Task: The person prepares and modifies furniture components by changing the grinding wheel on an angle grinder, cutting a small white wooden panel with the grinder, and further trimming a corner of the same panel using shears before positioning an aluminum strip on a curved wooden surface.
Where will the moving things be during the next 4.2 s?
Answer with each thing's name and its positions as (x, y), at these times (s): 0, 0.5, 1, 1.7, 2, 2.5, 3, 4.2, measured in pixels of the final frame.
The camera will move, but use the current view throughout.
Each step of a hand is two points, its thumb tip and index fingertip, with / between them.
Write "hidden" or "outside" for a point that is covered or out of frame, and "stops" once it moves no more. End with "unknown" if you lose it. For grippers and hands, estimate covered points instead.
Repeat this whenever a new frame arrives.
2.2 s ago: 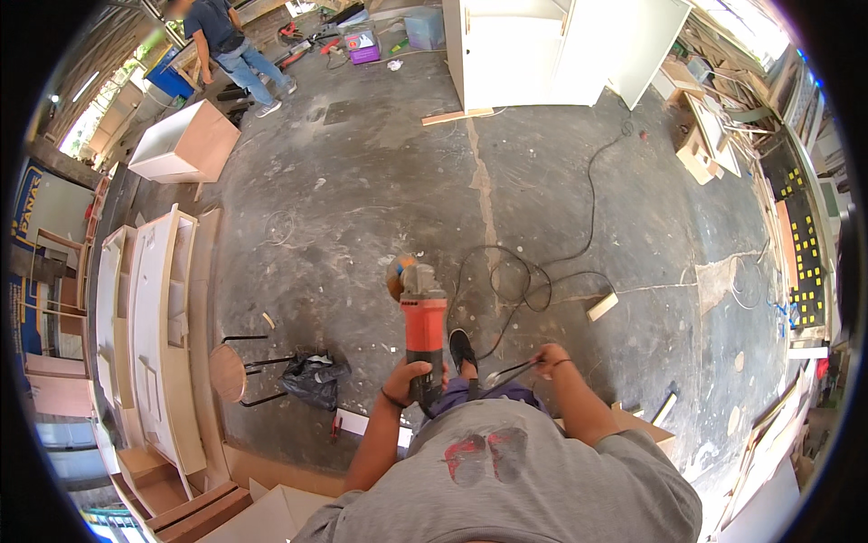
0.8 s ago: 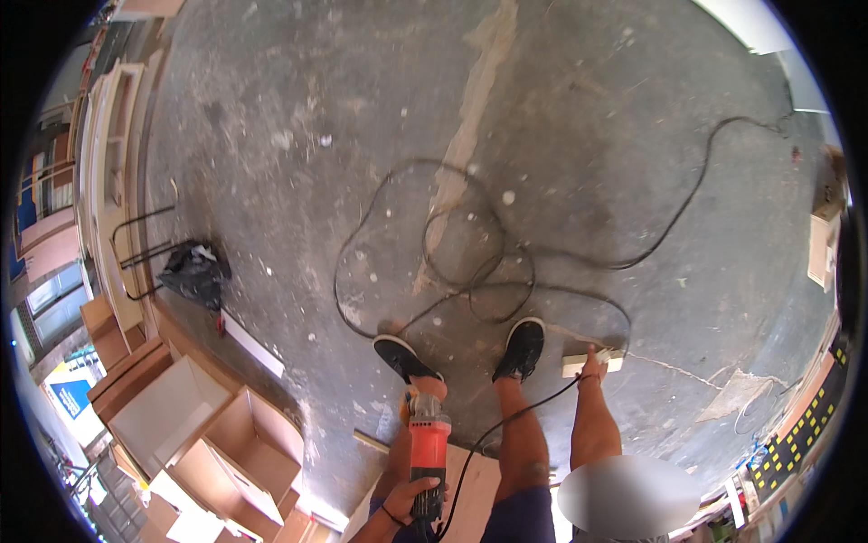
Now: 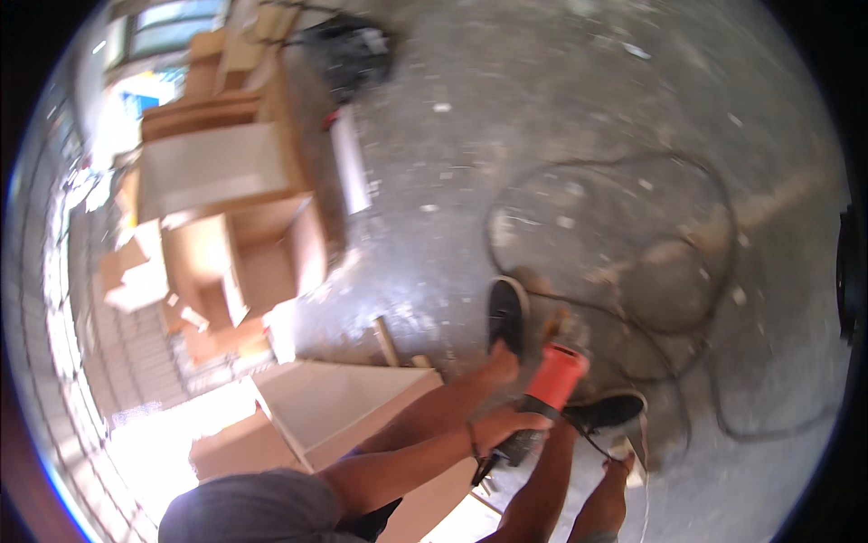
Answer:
red and black angle grinder: (552, 384) (535, 352) (513, 342) (505, 341) (500, 340) (498, 337) (499, 334) (511, 335)
cream power strip: (629, 462) (686, 303) (639, 257) (639, 257) (639, 257) (640, 257) (656, 296) (661, 298)
white plug on black cord: (663, 390) (687, 334) (656, 330) (658, 294) (637, 233) (662, 267) (660, 291) (669, 293)
left hand: (546, 410)/(546, 414) (541, 386)/(547, 394) (521, 372)/(534, 380) (499, 370)/(518, 367) (495, 368)/(515, 366) (491, 366)/(513, 365) (492, 364)/(509, 368) (505, 371)/(514, 375)
right hand: (637, 434)/(627, 440) (677, 314)/(676, 300) (646, 308)/(641, 301) (647, 294)/(663, 297) (638, 242)/(656, 232) (655, 276)/(671, 270) (657, 296)/(672, 294) (660, 296)/(685, 282)

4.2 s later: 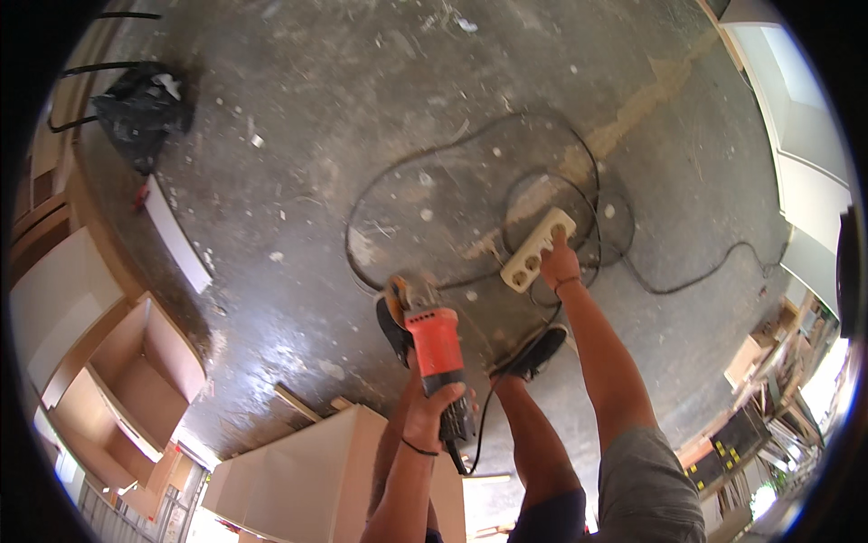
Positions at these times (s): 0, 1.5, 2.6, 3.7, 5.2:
cream power strip: (538, 250) hidden hidden (82, 452) (82, 452)

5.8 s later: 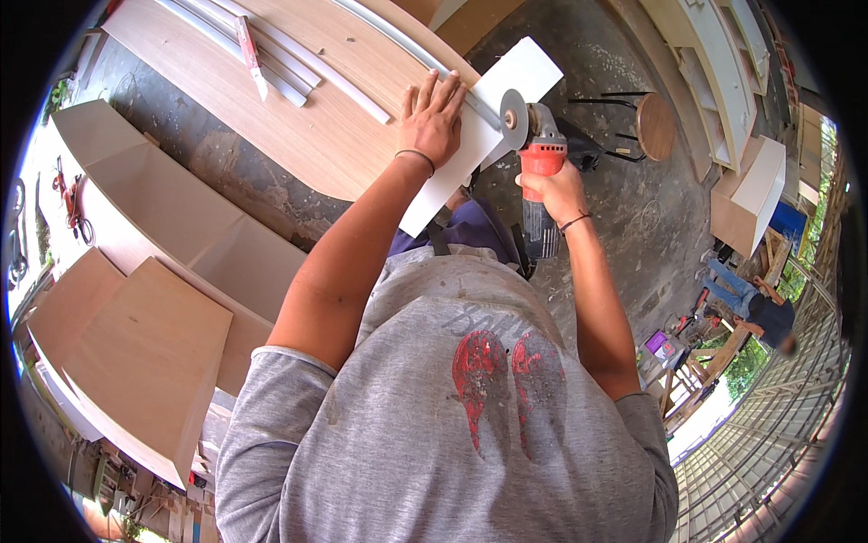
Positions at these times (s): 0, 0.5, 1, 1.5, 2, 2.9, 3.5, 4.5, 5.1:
red and black angle grinder: (541, 178) (540, 176) (539, 175) (538, 174) (539, 174) (548, 178) (527, 174) (518, 179) (517, 177)
right hand: (521, 178)/(532, 169) (521, 177)/(532, 168) (520, 175)/(532, 165) (519, 174)/(532, 166) (518, 174)/(530, 167) (531, 175)/(535, 167) (513, 168)/(517, 161) (502, 171)/(508, 167) (502, 169)/(510, 163)

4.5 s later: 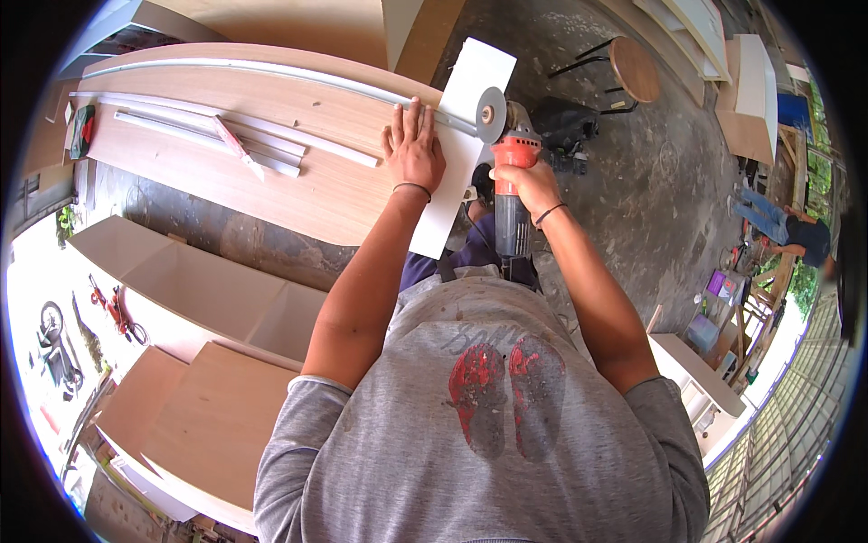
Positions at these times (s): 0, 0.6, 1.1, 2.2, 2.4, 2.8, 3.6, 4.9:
red and black angle grinder: (513, 174) (512, 172) (546, 156) (504, 59) (496, 56) (483, 55) stops
left hand: (431, 137)/(429, 107) (433, 137)/(429, 107) (432, 137)/(429, 107) (406, 116)/(404, 105) (408, 115)/(406, 101) (406, 112)/(404, 93) (400, 110)/(401, 92) (389, 100)/(386, 85)
right hand: (494, 172)/(501, 166) (494, 170)/(501, 162) (527, 158)/(533, 151) (532, 63)/(495, 53) (524, 59)/(485, 53) (512, 58)/(470, 56) stops

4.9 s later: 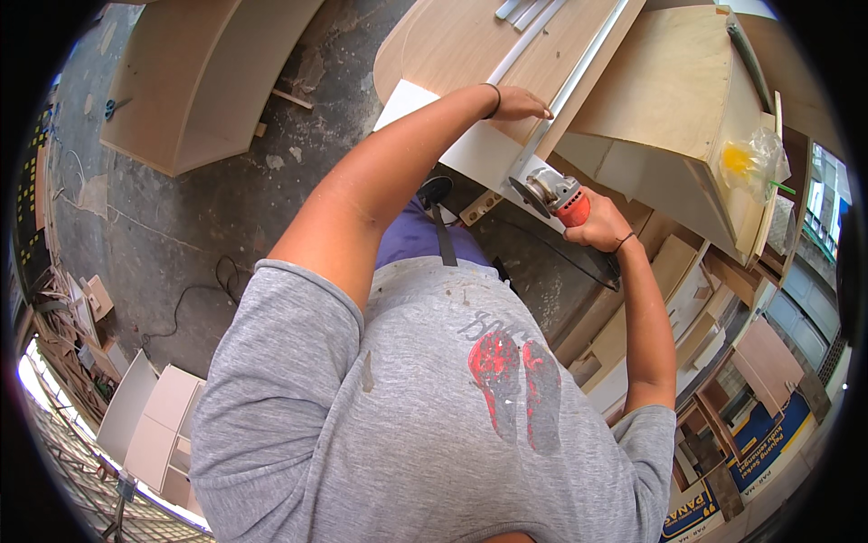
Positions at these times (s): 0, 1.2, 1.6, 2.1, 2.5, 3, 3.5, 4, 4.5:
red and black angle grinder: (572, 208) (562, 317) (476, 309) (427, 328) (378, 368) (357, 343) (350, 282) (348, 273) (356, 279)
left hand: (544, 117)/(552, 119) (481, 297)/(484, 280) (483, 122)/(487, 116) (382, 285)/(410, 255) (344, 323)/(366, 299) (320, 313)/(338, 296) (323, 259)/(346, 258) (303, 180)/(321, 169) (303, 183)/(318, 169)
right hand: (571, 233)/(570, 200) (558, 313)/(566, 295) (484, 311)/(484, 289) (431, 314)/(433, 306) (381, 347)/(384, 341) (353, 321)/(355, 309) (353, 265)/(349, 266) (353, 267)/(341, 270) (403, 231)/(407, 237)

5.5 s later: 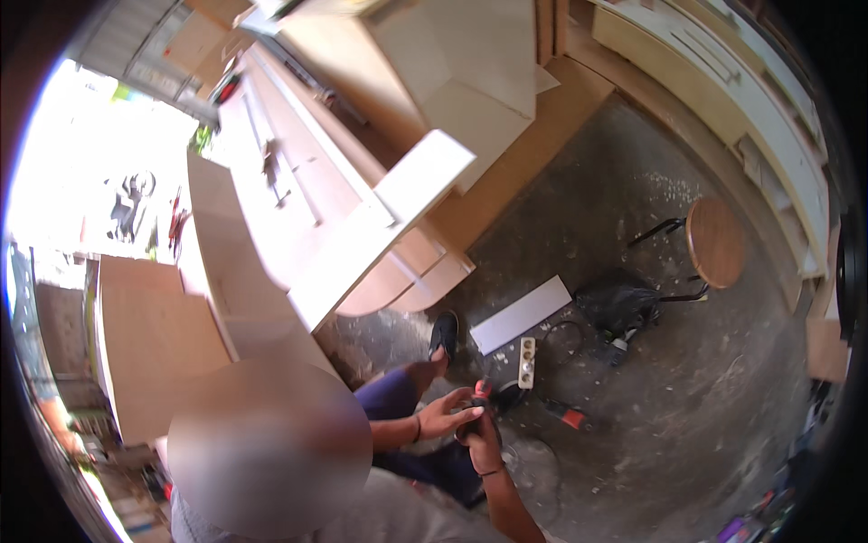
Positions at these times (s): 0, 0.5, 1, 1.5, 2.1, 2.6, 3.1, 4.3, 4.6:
red-handled pliers: (479, 403) (521, 339) (498, 328) (518, 281) (509, 285) (502, 284) (485, 300) (462, 300) (461, 299)
long aluminum strip: (319, 129) (319, 129) (319, 129) (319, 129) (319, 129) (327, 149) (324, 142) (311, 132) (312, 133)
left hand: (476, 409)/(467, 390) (466, 389)/(474, 372) (406, 310)/(412, 321) (410, 216)/(405, 189) (409, 215)/(403, 190) (386, 183)/(376, 188) (382, 172)/(396, 184) stops
right hand: (462, 428)/(468, 402) (444, 401)/(468, 360) (427, 359)/(435, 319) (478, 308)/(484, 288) (471, 309)/(480, 292) (455, 306)/(470, 295) (441, 313)/(438, 295) (420, 309)/(414, 294) (418, 315)/(416, 299)

